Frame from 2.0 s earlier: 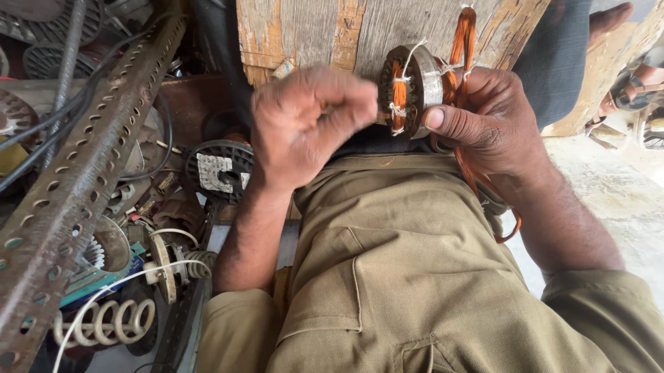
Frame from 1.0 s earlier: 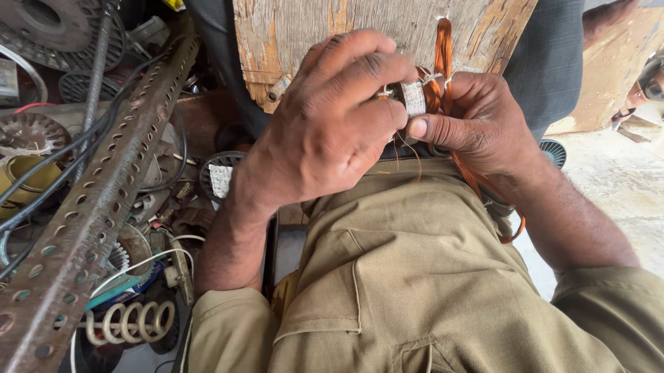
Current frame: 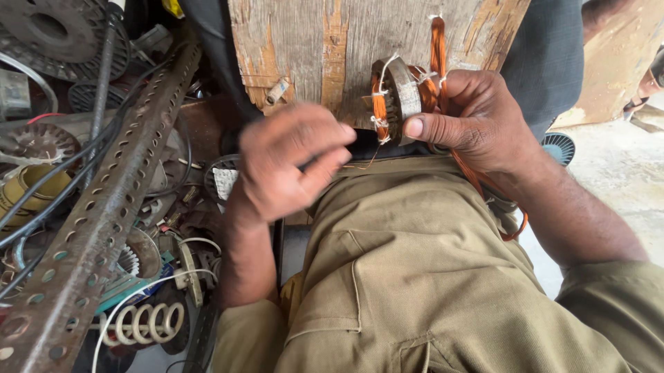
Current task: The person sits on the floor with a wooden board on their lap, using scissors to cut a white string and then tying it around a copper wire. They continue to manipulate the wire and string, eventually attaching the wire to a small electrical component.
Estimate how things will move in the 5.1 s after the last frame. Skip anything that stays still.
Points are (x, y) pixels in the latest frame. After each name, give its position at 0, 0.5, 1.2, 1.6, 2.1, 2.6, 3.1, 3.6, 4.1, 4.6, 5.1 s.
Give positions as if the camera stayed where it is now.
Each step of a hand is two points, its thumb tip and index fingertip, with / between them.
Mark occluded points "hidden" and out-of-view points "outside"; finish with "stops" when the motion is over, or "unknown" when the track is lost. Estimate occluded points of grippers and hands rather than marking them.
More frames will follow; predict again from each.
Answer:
small motor stator with copper windings: (397, 100) (385, 101) (379, 99) (380, 100) (382, 99) (380, 98) (380, 98) (383, 84) (381, 97) stops
bunch of copper wire coils tied with string: (438, 60) (426, 62) (425, 60) (425, 60) (425, 59) (424, 59) (424, 58) (429, 55) stops
left hand: (356, 152)/(354, 132) (370, 159)/(370, 145) (355, 136)/(347, 127) (359, 138)/(352, 133) (309, 154)/(326, 90) (341, 117)/(334, 90) (315, 138)/(302, 103) (423, 155)/(419, 146) (355, 128)/(342, 102) (357, 111)/(350, 85) (338, 116)/(341, 103)
right hand: (413, 130)/(403, 104) (401, 129)/(399, 119) (396, 126)/(404, 125) (397, 127)/(403, 122) (398, 125)/(402, 123) (400, 124)/(407, 123) (397, 124)/(405, 124) (402, 120)/(405, 117) stops

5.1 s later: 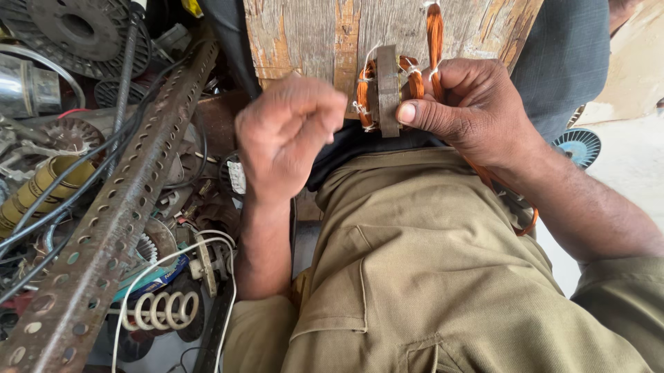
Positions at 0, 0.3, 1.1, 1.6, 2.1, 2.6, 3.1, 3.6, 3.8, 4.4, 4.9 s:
small motor stator with copper windings: (387, 90) (388, 91) (378, 80) (364, 74) (363, 77) (373, 81) (372, 82) (379, 82) (388, 82) stops
bunch of copper wire coils tied with string: (434, 47) (436, 46) (476, 45) (487, 74) (506, 48) (512, 41) (547, 22) (459, 65) (459, 72) (455, 66) (458, 61)
left hand: (338, 111)/(341, 99) (390, 178)/(389, 168) (390, 118)/(341, 46) (373, 117)/(332, 39) (365, 123)/(358, 94) (382, 130)/(363, 103) (375, 128)/(350, 116) (378, 131)/(373, 108) (389, 131)/(375, 114) (387, 139)/(387, 102) (381, 134)/(382, 99)
right hand: (404, 114)/(410, 111) (406, 114)/(412, 110) (469, 82)/(441, 94) (479, 99)/(471, 99) (491, 85)/(491, 82) (496, 76)/(495, 82) (522, 59)/(515, 66) (454, 95)/(458, 90) (457, 102)/(461, 96) (451, 98)/(453, 95) (452, 96)/(460, 92)

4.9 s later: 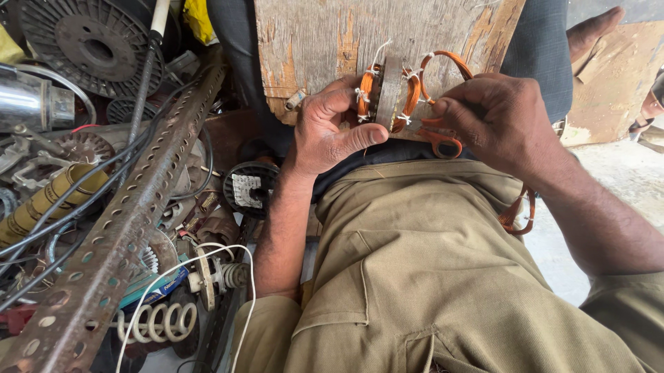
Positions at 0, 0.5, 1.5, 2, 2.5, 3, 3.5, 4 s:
small motor stator with copper windings: (388, 94) (388, 97) (387, 105) (384, 113) (387, 115) (387, 114) stops
bunch of copper wire coils tied with string: (445, 77) (444, 83) (537, 191) (521, 185) (516, 175) (510, 173) (510, 168) (507, 166)
left hand: (379, 138)/(379, 108) (362, 133)/(376, 106) (361, 95)/(358, 78) (372, 93)/(353, 55) (365, 98)/(347, 56) (339, 97)/(314, 65) (299, 116)/(263, 91) (371, 92)/(348, 44)
right hand: (441, 107)/(447, 104) (441, 111)/(446, 109) (416, 131)/(419, 122) (404, 130)/(420, 121) (405, 128)/(416, 120) (412, 128)/(418, 114) (408, 124)/(414, 109) (411, 123)/(413, 109)

